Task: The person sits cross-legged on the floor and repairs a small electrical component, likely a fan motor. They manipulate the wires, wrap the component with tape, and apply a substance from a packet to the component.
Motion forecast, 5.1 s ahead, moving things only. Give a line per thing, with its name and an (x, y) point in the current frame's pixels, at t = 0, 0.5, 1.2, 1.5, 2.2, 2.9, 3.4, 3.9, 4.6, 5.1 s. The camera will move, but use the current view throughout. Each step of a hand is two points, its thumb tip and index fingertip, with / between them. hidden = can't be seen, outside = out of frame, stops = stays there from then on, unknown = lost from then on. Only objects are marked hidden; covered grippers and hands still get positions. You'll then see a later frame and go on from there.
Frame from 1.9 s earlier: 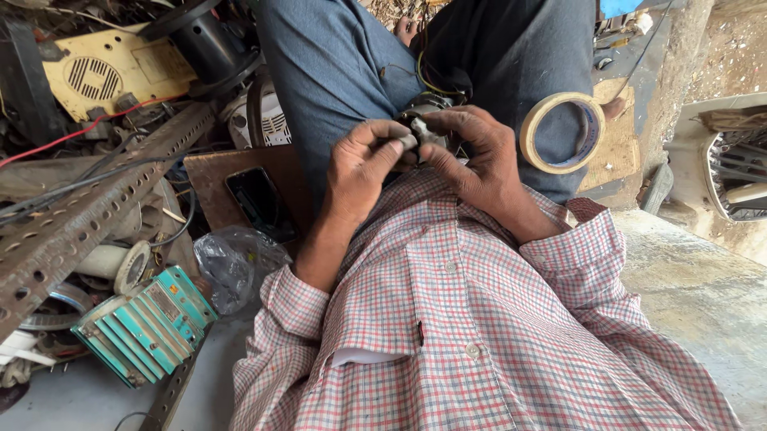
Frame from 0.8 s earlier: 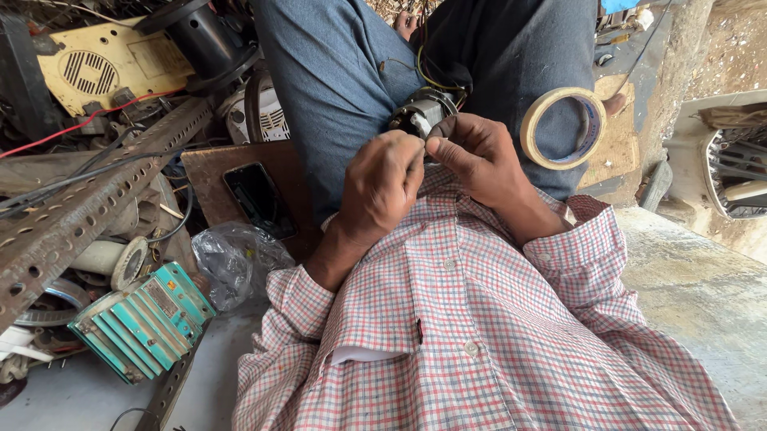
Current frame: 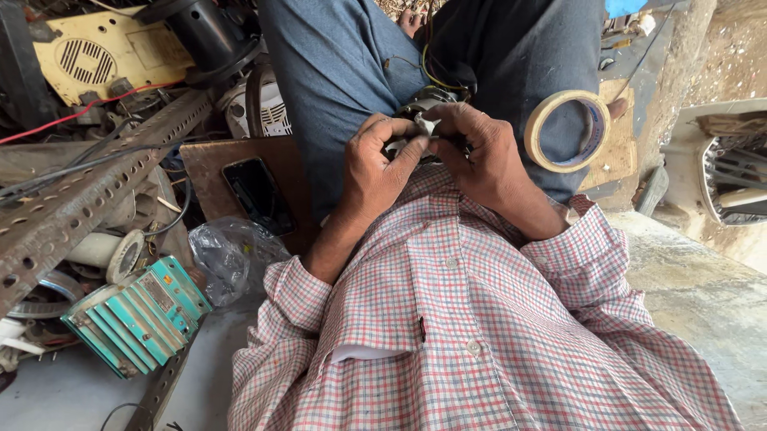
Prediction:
left hand: (423, 137)/(415, 131) (410, 110)/(411, 112) (417, 106)/(413, 112) (418, 107)/(414, 114) (414, 115)/(416, 106) (420, 125)/(421, 110) (421, 117)/(433, 106) (424, 129)/(433, 109) (424, 123)/(431, 113) (433, 137)/(434, 126)
right hand: (430, 145)/(429, 120) (435, 99)/(432, 86) (444, 105)/(440, 90) (424, 126)/(418, 105) (426, 129)/(424, 110) (434, 134)/(435, 116) (442, 140)/(450, 114) (441, 146)/(452, 120) (431, 152)/(448, 128) (435, 151)/(440, 132)

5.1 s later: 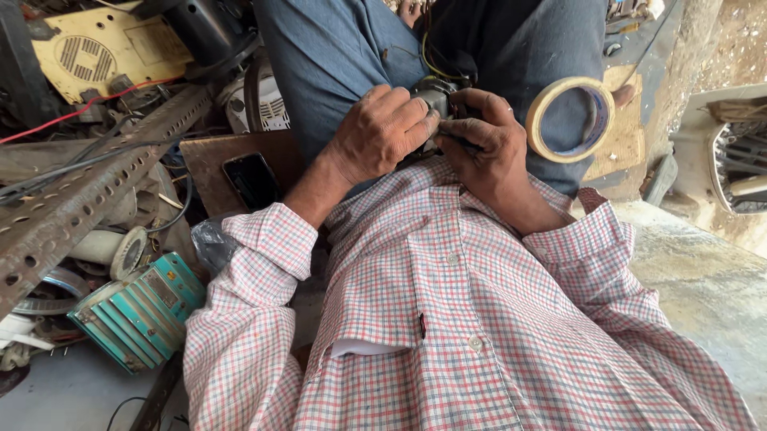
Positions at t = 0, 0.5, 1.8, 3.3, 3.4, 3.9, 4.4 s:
left hand: (433, 129)/(434, 117) (406, 142)/(401, 129) (427, 166)/(412, 122) (421, 156)/(409, 123) (423, 155)/(414, 120) (415, 141)/(406, 110) (423, 151)/(408, 109)
right hand: (435, 143)/(440, 123) (427, 155)/(444, 120) (436, 154)/(442, 144) (434, 153)/(437, 137) (432, 157)/(434, 141) (429, 159)/(427, 147) (433, 152)/(433, 152)

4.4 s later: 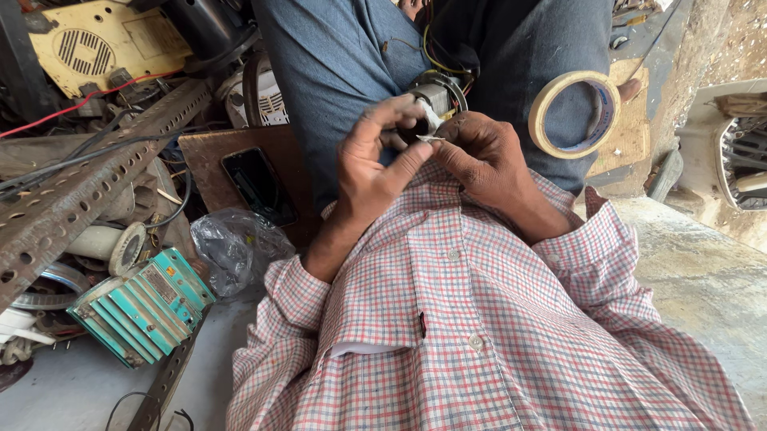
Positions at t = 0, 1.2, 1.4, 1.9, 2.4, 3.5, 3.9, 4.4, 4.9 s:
left hand: (424, 146)/(408, 102) (430, 125)/(412, 94) (422, 134)/(405, 105) (438, 139)/(419, 105) (445, 136)/(421, 101) (445, 146)/(431, 136) (446, 141)/(432, 138) (444, 149)/(429, 138) (453, 142)/(437, 129)
right hand: (434, 146)/(434, 146) (449, 144)/(453, 136) (445, 144)/(451, 137) (449, 141)/(454, 133) (451, 138)/(451, 125) (446, 133)/(419, 136) (451, 133)/(425, 130) (446, 137)/(424, 126) (450, 125)/(425, 115)

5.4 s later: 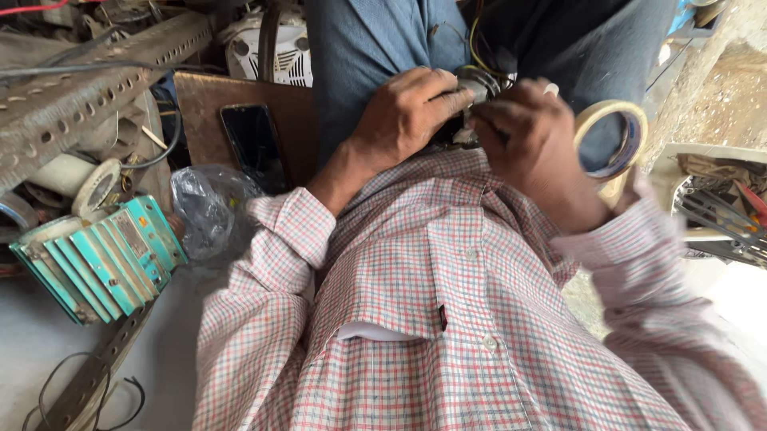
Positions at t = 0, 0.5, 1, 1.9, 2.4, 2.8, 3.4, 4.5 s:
small motor stator with taped coils: (472, 102) (470, 101) (472, 89) (452, 100) (441, 89) (482, 60) (483, 37) (491, 22)
left hand: (463, 103)/(472, 89) (451, 106)/(463, 75) (442, 96)/(456, 84) (447, 139)/(443, 44) (450, 141)/(443, 18) (474, 131)/outside outside outside
right hand: (473, 122)/(477, 112) (456, 120)/(471, 108) (454, 105)/(471, 101) (521, 111)/(536, 99) (480, 61)/(464, 34) (526, 27)/(486, 12) (548, 7)/outside outside

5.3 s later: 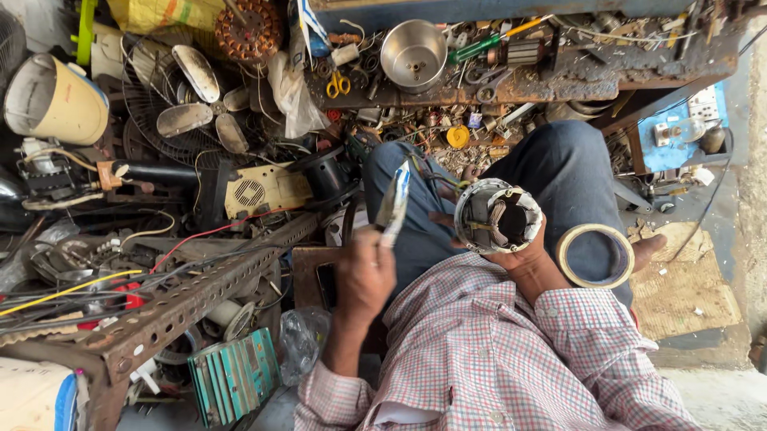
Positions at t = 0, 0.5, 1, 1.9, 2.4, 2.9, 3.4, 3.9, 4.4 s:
small motor stator with taped coils: (499, 218) (487, 220) (500, 193) (506, 131) (497, 131) (500, 131) (500, 131) stops
white and blue packet: (393, 206) (418, 236) (394, 231) (414, 102) (414, 96) (416, 92) (420, 89) (416, 93) (447, 103)
left hand: (386, 240)/(380, 236) (412, 258)/(388, 195) (390, 230)/(383, 205) (426, 105)/(427, 78) (425, 101)/(421, 56) (429, 98)/(414, 55) (439, 94)/(420, 53) (429, 98)/(427, 47) (453, 112)/(468, 58)
right hand: (518, 186)/(468, 177) (505, 184)/(461, 167) (542, 167)/(496, 160) (534, 109)/(524, 99) (529, 113)/(520, 103) (528, 113)/(519, 100) (529, 113)/(519, 103) (535, 110)/(524, 99) (539, 107)/(526, 101)

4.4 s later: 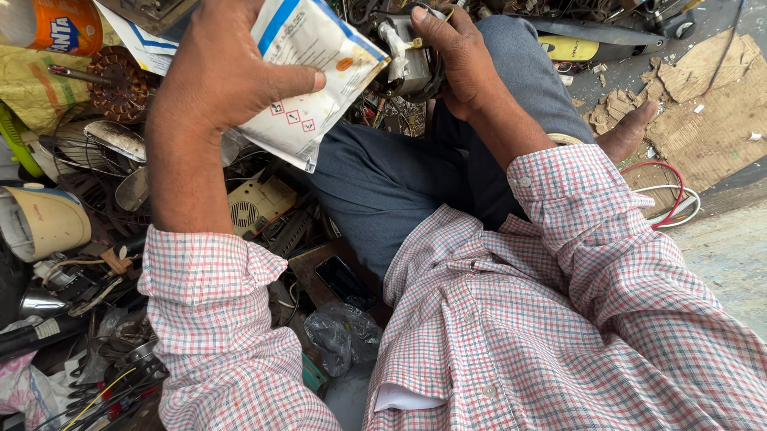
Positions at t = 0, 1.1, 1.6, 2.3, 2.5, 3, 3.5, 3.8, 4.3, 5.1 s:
small motor stator with taped coils: (407, 57) (413, 50) (426, 43) (429, 42) (430, 38) (433, 36) (432, 31) (437, 33) stops
white and blue packet: (309, 78) (317, 54) (340, 33) (343, 22) (348, 15) (361, 6) (364, 16) (366, 23) (376, 27) (390, 17)
left hand: (317, 87)/(299, 14) (322, 39)/(292, 19) (349, 23)/outside (355, 14)/outside (361, 8)/outside (364, 3)/outside unknown
right hand: (424, 19)/(421, 7) (436, 11)/(421, 7) outside/(411, 5) outside outside outside outside outside outside outside

